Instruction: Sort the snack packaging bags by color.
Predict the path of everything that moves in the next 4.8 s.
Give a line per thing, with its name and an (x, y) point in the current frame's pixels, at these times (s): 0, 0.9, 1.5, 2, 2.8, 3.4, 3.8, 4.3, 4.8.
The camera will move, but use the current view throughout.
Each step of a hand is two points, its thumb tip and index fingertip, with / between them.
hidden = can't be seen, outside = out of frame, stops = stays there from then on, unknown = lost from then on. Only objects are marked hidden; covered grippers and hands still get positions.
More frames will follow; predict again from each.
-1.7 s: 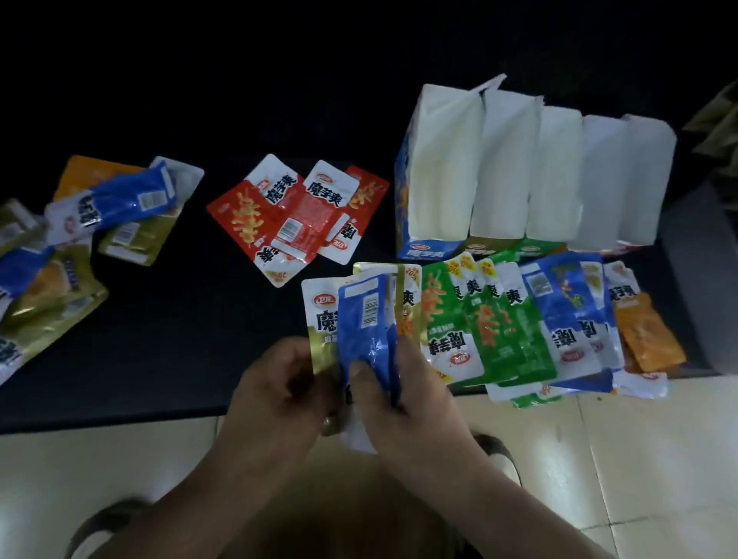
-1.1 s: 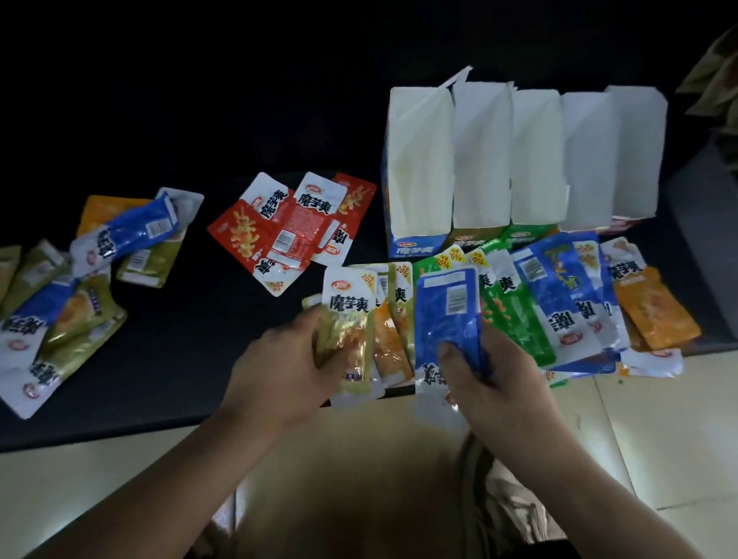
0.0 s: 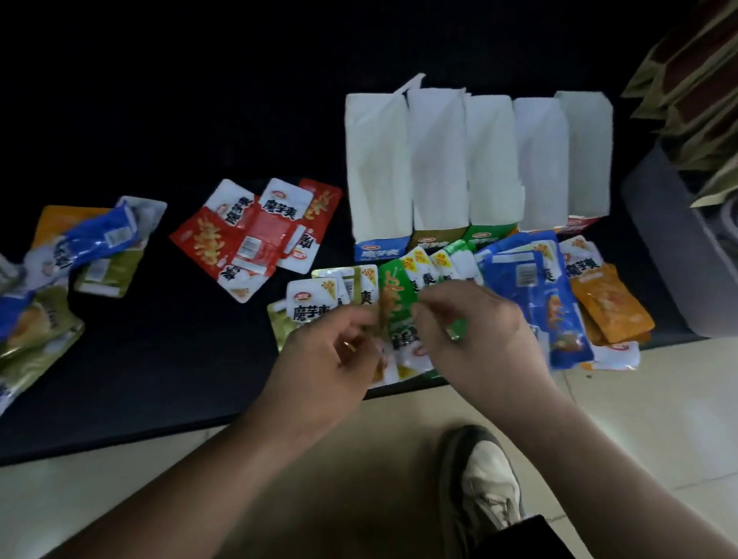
gold snack bag: hidden outside outside outside (105, 312) (120, 291) (122, 312) (161, 325) (157, 338)
gold snack bag: hidden hidden hidden outside outside outside (99, 326) (191, 316) (176, 336)
pair of blue snack bags: (81, 247) (81, 247) (76, 331) (75, 343) (32, 346) (32, 346) (32, 346) (66, 335) outside
orange snack bag: (67, 222) (67, 222) (74, 286) (87, 298) (58, 300) stops
gold snack bag with barcode: (115, 262) (115, 262) (123, 287) (124, 295) (132, 308) (138, 318) stops
left hand: (375, 341)/(385, 321) (34, 393)/(6, 349) (16, 401)/outside outside outside outside (74, 349)/(93, 355) (85, 363)/(35, 340) outside
right hand: (422, 309)/(417, 304) (83, 316)/(52, 216) (77, 376)/(63, 302) (80, 351)/(63, 317) (99, 289)/(88, 283) (110, 266)/(104, 252) (124, 282)/(77, 289) (181, 296)/(179, 287) (168, 318)/(166, 307)

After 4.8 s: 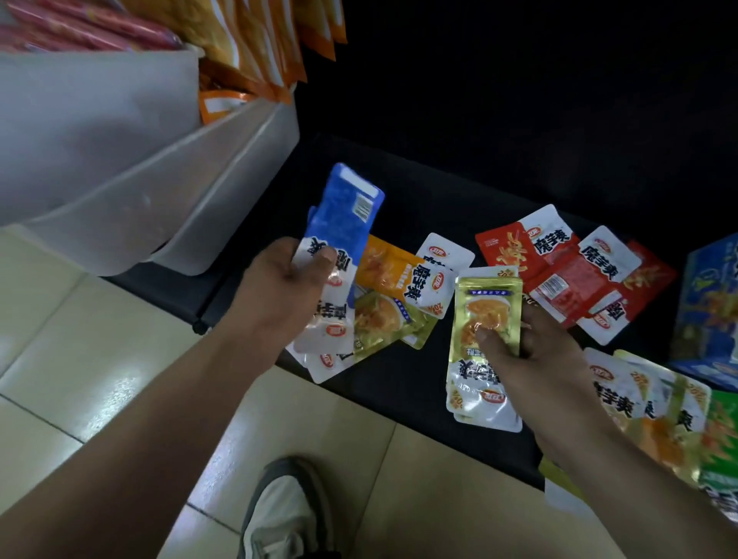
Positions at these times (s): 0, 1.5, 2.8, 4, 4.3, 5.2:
gold snack bag: (475, 346) outside hidden hidden hidden hidden
gold snack bag: (487, 352) (695, 489) (535, 400) stops
pair of blue snack bags: (334, 254) (563, 423) (723, 465) outside outside outside
left hand: (331, 253)/(326, 266) (570, 420)/(550, 421) outside/(729, 467) outside (630, 448)/(645, 430) (361, 342)/(351, 280)
right hand: (481, 328)/(485, 317) (700, 468)/(735, 456) outside outside (703, 414)/(695, 401) (420, 321)/(418, 271)

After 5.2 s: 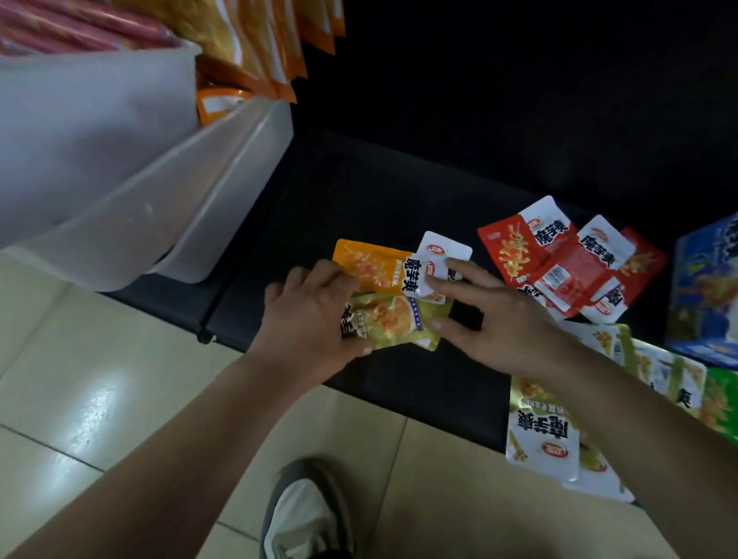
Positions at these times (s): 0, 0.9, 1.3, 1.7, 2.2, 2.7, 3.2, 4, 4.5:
orange snack bag: (389, 271) (419, 239) (381, 250) (388, 243) (565, 246) (703, 347) outside outside outside
stack of gold snack bags: (375, 319) (293, 280) (325, 300) (368, 307) (429, 323) (558, 393) (570, 383) stops
gold snack bag with barcode: (435, 294) (411, 307) (390, 324) (403, 324) (412, 294) hidden hidden hidden hidden
left hand: (374, 343)/(359, 281) (269, 277)/(276, 288) (331, 323)/(300, 303) (356, 312)/(341, 330) (422, 345)/(395, 310) (563, 400)/(517, 415) outside outside (700, 475)/(726, 494)
right hand: (432, 320)/(426, 269) (434, 342)/(412, 306) (397, 339)/(387, 325) (393, 286)/(421, 244) (579, 282)/(581, 272) (720, 386)/(736, 394) outside outside outside

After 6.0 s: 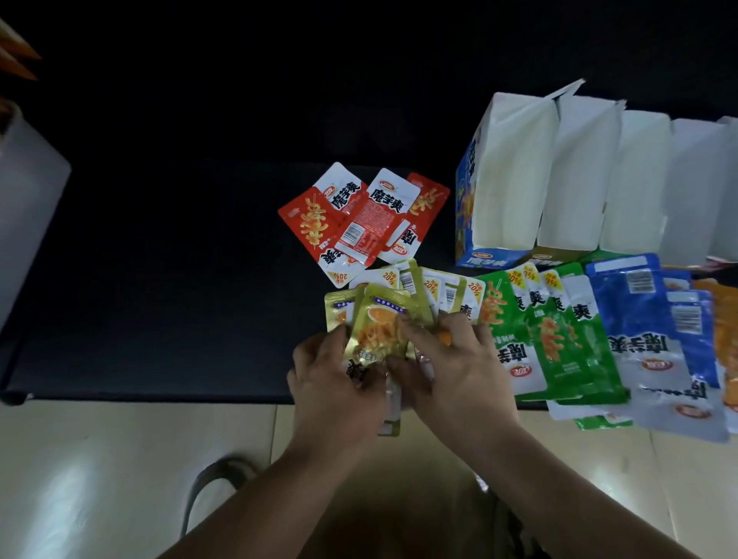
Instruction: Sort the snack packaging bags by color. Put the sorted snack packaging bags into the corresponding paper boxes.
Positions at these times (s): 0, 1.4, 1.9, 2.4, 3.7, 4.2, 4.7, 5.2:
bunch of gold snack bags: hidden hidden hidden hidden (395, 328) (373, 330) (377, 339) (409, 332)
gold snack bag: (341, 319) (385, 331) hidden hidden hidden hidden hidden hidden
stack of gold snack bags: (376, 340) (354, 325) (424, 303) (549, 258) (572, 220) stops
left hand: (377, 366)/(356, 323) (352, 340)/(315, 286) (440, 319)/(412, 260) (581, 257)/(577, 174) (409, 375)/(391, 333) (413, 377)/(384, 315) (385, 356)/(374, 323) (399, 364)/(407, 324)
right hand: (398, 360)/(405, 321) (456, 329)/(446, 288) (452, 314)/(466, 248) (594, 264)/(600, 211) (448, 359)/(435, 336) (469, 366)/(458, 314) (460, 377)/(440, 325) (413, 365)/(424, 311)

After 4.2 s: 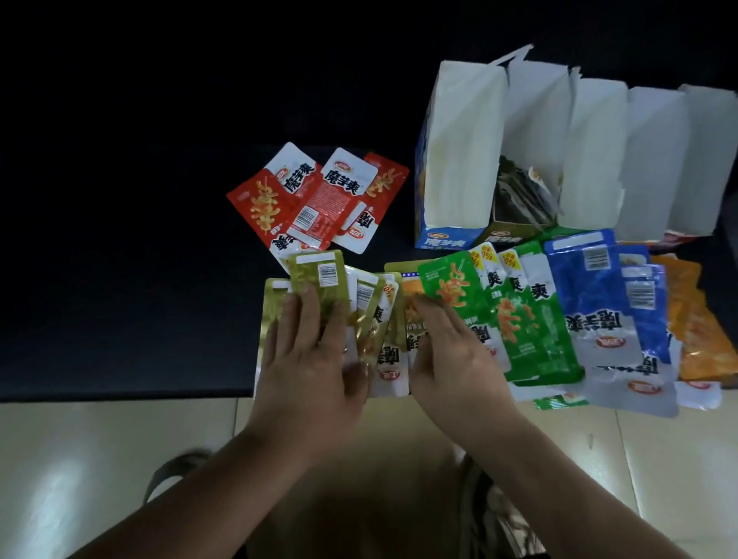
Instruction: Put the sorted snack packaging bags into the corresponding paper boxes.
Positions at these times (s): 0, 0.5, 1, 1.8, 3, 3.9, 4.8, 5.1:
bunch of gold snack bags: (325, 317) (329, 326) (364, 318) (379, 324) (393, 313) (544, 164) (542, 182) (537, 197)
left hand: (365, 364)/(338, 302) (335, 343)/(327, 310) (350, 351)/(358, 309) (382, 357)/(355, 283) (397, 335)/(366, 263) (575, 165)/(658, 67) (577, 200)/(559, 129) (539, 168)/(522, 136)
right hand: (422, 351)/(413, 297) (413, 362)/(395, 310) (363, 352)/(379, 296) (400, 344)/(396, 295) (409, 334)/(410, 284) (587, 162)/(599, 113) (604, 182)/(584, 157) (611, 234)/(599, 228)

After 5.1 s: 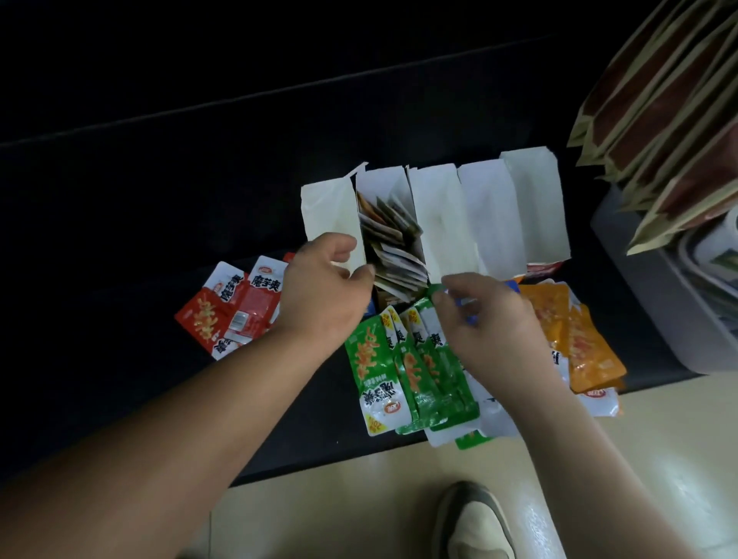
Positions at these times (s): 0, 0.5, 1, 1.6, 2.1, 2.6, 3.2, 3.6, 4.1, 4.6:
blue snack bag: (513, 337) (513, 337) (516, 358) (530, 348) (548, 349) (547, 348) (560, 337) stops
pair of blue snack bags: (474, 351) (474, 351) (460, 333) (466, 331) (468, 331) (464, 331) (468, 335) (468, 332) (467, 334) (462, 337)
bunch of green snack bags: (409, 375) (391, 355) (361, 371) (349, 377) (321, 384) stops
left hand: (370, 259)/(358, 237) (401, 425)/(404, 357) (405, 431)/(413, 369) (436, 437)/(434, 371) (426, 441)/(438, 387) (383, 443)/(370, 417) (433, 442)/(439, 381) (419, 458)/(433, 426) (409, 428)/(434, 380) (402, 447)/(399, 396)
right hand: (442, 293)/(441, 288) (417, 393)/(401, 365) (446, 390)/(433, 365) (459, 385)/(456, 353) (474, 388)/(449, 367) (458, 398)/(450, 374) (467, 387)/(454, 375) (469, 382)/(457, 372) (463, 398)/(456, 379) (477, 398)/(453, 383)

